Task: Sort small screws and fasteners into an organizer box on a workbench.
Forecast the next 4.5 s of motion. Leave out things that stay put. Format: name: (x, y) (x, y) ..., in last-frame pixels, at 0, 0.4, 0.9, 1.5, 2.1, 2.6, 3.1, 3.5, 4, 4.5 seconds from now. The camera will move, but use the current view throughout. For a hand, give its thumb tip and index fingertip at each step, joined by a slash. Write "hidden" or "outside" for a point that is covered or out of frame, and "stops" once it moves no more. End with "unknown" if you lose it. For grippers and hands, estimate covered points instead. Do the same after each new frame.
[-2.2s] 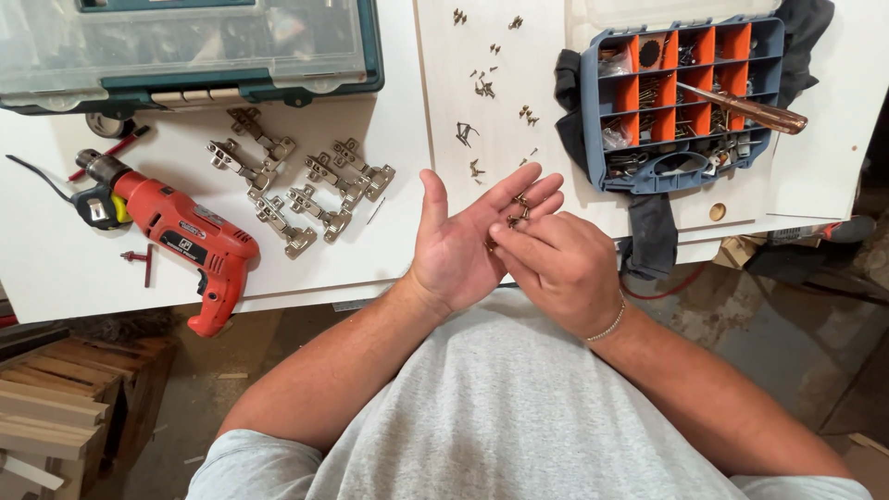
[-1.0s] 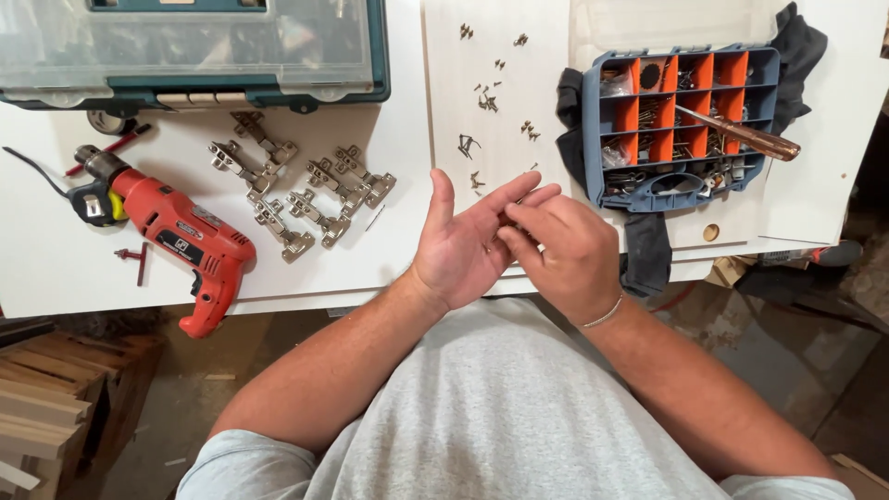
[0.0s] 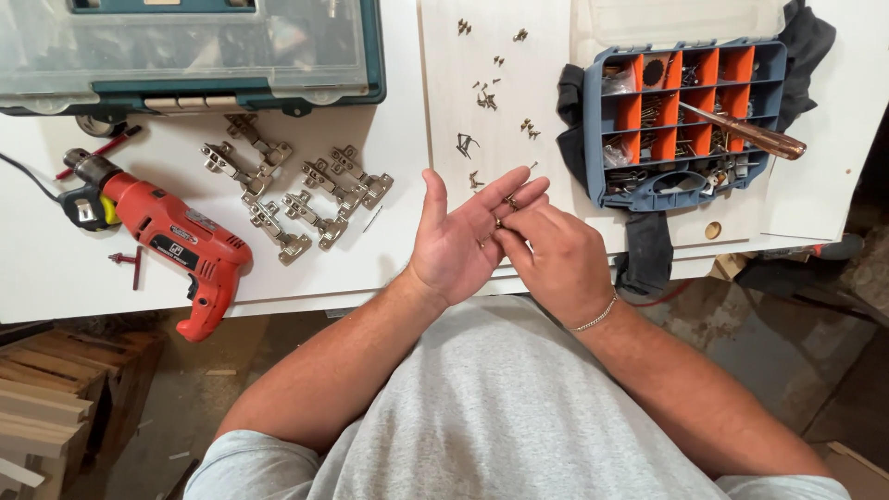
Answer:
handful of small brass screws: (501, 215) (484, 247) (456, 225) (434, 211) (491, 227) (494, 225) (505, 226) (496, 224) (473, 201) (447, 197)
small screw: hidden (526, 203) (560, 192) hidden hidden hidden hidden (518, 192) (518, 136) (511, 126)
left hand: (420, 174)/(527, 174) (437, 193)/(511, 202) (403, 179)/(479, 188) (404, 169)/(458, 183) (512, 200)/(515, 214) (512, 202)/(517, 212) (515, 197)/(516, 211) (513, 200)/(515, 208) (484, 165)/(503, 182) (422, 150)/(473, 165)
right hand: (498, 230)/(504, 223) (494, 247)/(500, 242) (545, 194)/(548, 191) (553, 158)/(552, 150) (517, 205)/(519, 152) (524, 217)/(534, 159) (547, 211)/(547, 155) (521, 201)/(515, 193) (520, 147)/(529, 148) (516, 161)/(511, 144)

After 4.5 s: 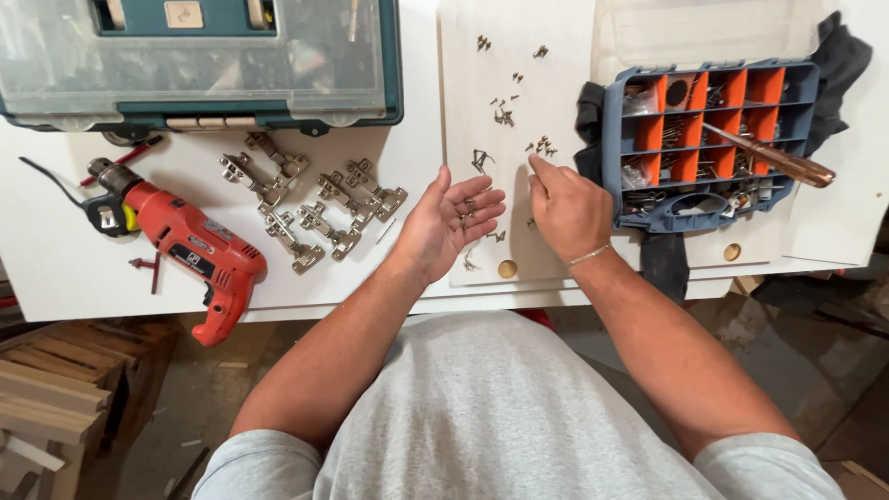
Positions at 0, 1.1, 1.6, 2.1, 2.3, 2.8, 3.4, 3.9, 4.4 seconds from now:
handful of small brass screws: (464, 214) (479, 228) (480, 226) (478, 225) (476, 223) (479, 231) (501, 238) (503, 245) (494, 260)
small brass screw: hidden hidden (497, 203) (525, 194) (528, 184) (537, 159) stops
left hand: (441, 167)/(491, 181) (466, 173)/(516, 198) (469, 177)/(514, 199) (444, 167)/(511, 192) (409, 163)/(505, 180) (378, 177)/(506, 178) (396, 182)/(531, 183) (408, 189)/(532, 191) (418, 195)/(527, 210)
right hand: (535, 179)/(531, 161) (495, 212)/(500, 207) (504, 205)/(502, 204) (526, 191)/(527, 190) (532, 173)/(535, 173) (543, 190)/(545, 186) (504, 284)/(485, 260) (513, 252)/(503, 233) (495, 251)/(489, 255)

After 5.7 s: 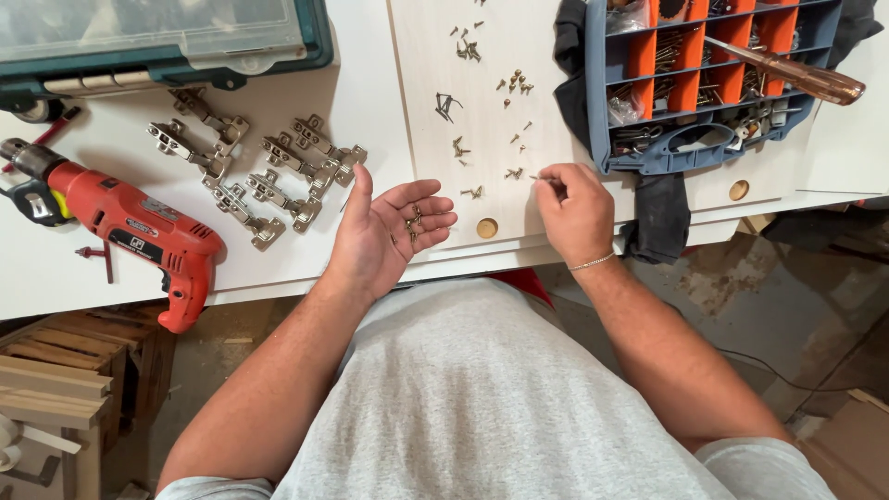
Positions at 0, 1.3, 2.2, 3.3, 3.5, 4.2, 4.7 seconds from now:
handful of small brass screws: (413, 222) (397, 211) (393, 205) (454, 217) (468, 212) (468, 222) (436, 203)
small silver screw: (538, 178) (526, 137) (541, 138) hidden hidden hidden hidden
left hand: (349, 167)/(437, 185) (331, 159)/(417, 174) (307, 156)/(417, 157) (327, 160)/(481, 149) (349, 167)/(492, 158) (356, 171)/(483, 153) (328, 176)/(445, 149)
right hand: (540, 182)/(544, 175) (530, 140)/(528, 137) (542, 146)/(541, 131) (474, 242)/(461, 235) (462, 229)/(460, 222) (455, 241)/(450, 218) (473, 232)/(472, 228)

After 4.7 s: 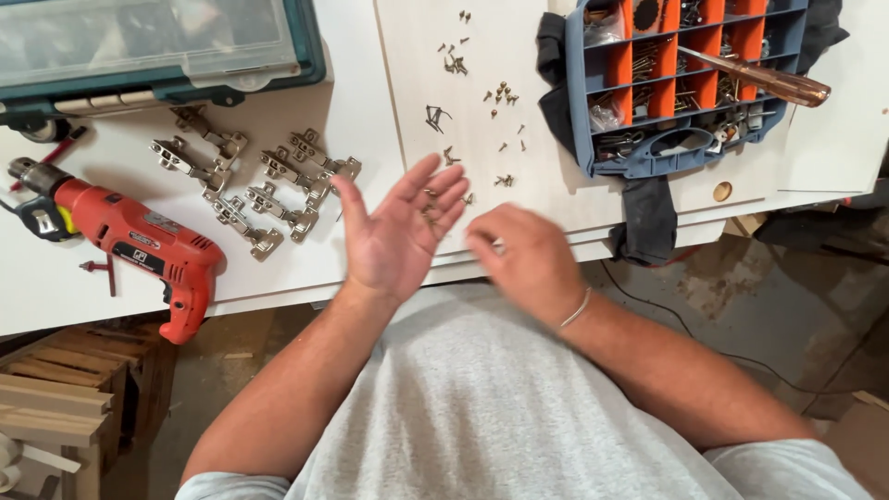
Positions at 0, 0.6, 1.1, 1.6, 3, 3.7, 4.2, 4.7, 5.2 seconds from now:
handful of small brass screws: (431, 210) (407, 208) (389, 212) (380, 205) (409, 206) stops
small silver screw: hidden (481, 159) (473, 138) (473, 138) (473, 138) hidden hidden hidden hidden
left hand: (327, 185)/(439, 158) (313, 182)/(414, 161) (294, 189)/(392, 166) (293, 181)/(389, 162) (335, 162)/(422, 167) (345, 161)/(429, 171) (342, 161)/(426, 169) stops
right hand: (467, 237)/(466, 233) (483, 163)/(486, 158) (508, 144)/(507, 140) (486, 132)/(476, 125) (477, 226)/(476, 204) (482, 188)/(475, 157) (507, 191)/(511, 170) (510, 164)/(517, 168) (538, 170)/(543, 140)

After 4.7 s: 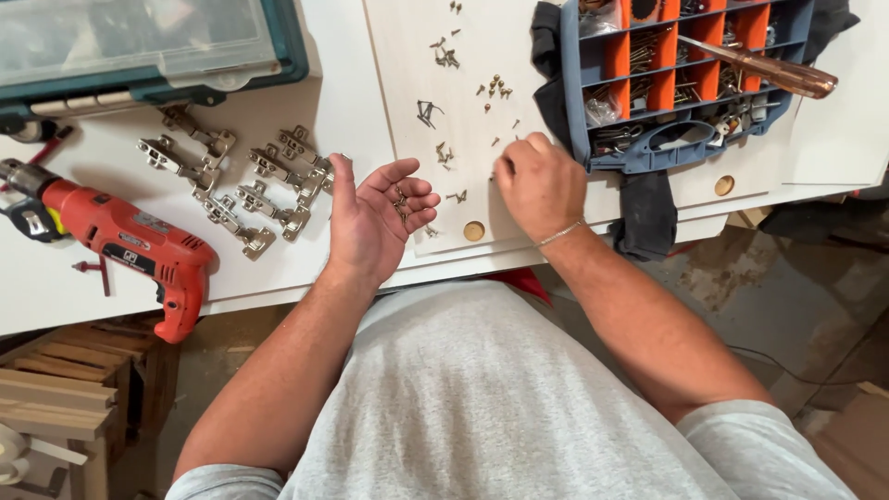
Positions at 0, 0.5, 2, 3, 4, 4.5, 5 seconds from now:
handful of small brass screws: (401, 206) (398, 204) (443, 202) (446, 208) (446, 203) (446, 130) (446, 56)
small screw: hidden hidden hidden hidden (455, 226) (515, 215) (532, 221)
left hand: (328, 159)/(415, 166) (321, 160)/(408, 166) (322, 155)/(451, 147) (335, 152)/(460, 147) (336, 161)/(450, 145) (368, 59)/(420, 72) (374, 30)/outside
right hand: (501, 159)/(509, 163) (530, 165)/(534, 134) (458, 188)/(444, 180) (469, 208)/(479, 208) (462, 218)/(457, 213) (527, 213)/(521, 212) (544, 222)/(536, 221)

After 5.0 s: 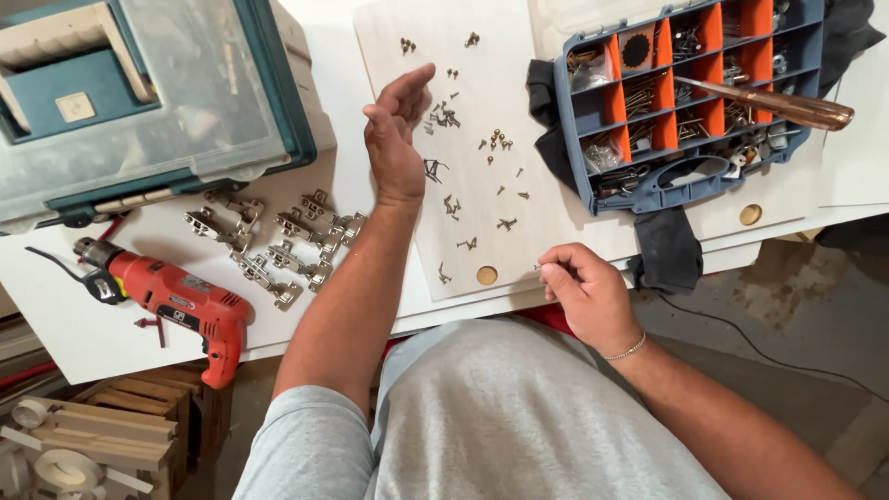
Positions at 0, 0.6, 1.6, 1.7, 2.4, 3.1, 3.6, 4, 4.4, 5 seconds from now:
screwdriver with amber handle: (765, 101) (765, 101) (765, 101) (765, 101) (765, 101) (769, 89) (803, 47) (777, 69) (812, 70) (800, 55)
small screw: (538, 267) (534, 236) (526, 195) (524, 194) (524, 194) hidden hidden hidden hidden hidden
left hand: (365, 115)/(424, 71) (381, 127)/(409, 75) (449, 216)/(447, 216) (439, 218)/(437, 217) (441, 236)/(439, 234) (524, 217)/(526, 212) (691, 154)/(687, 132) (689, 81)/(687, 74) (712, 54)/(704, 69) (657, 46)/(661, 80)
right hand: (550, 267)/(542, 266) (545, 237)/(538, 242) (530, 210)/(537, 194) (533, 215)/(544, 198) (523, 202)/(532, 191) (833, 82)/(819, 84) (789, 53)/(810, 34) (808, 54)/(801, 52) (872, 50)/(848, 51) (801, 55)/(808, 41)

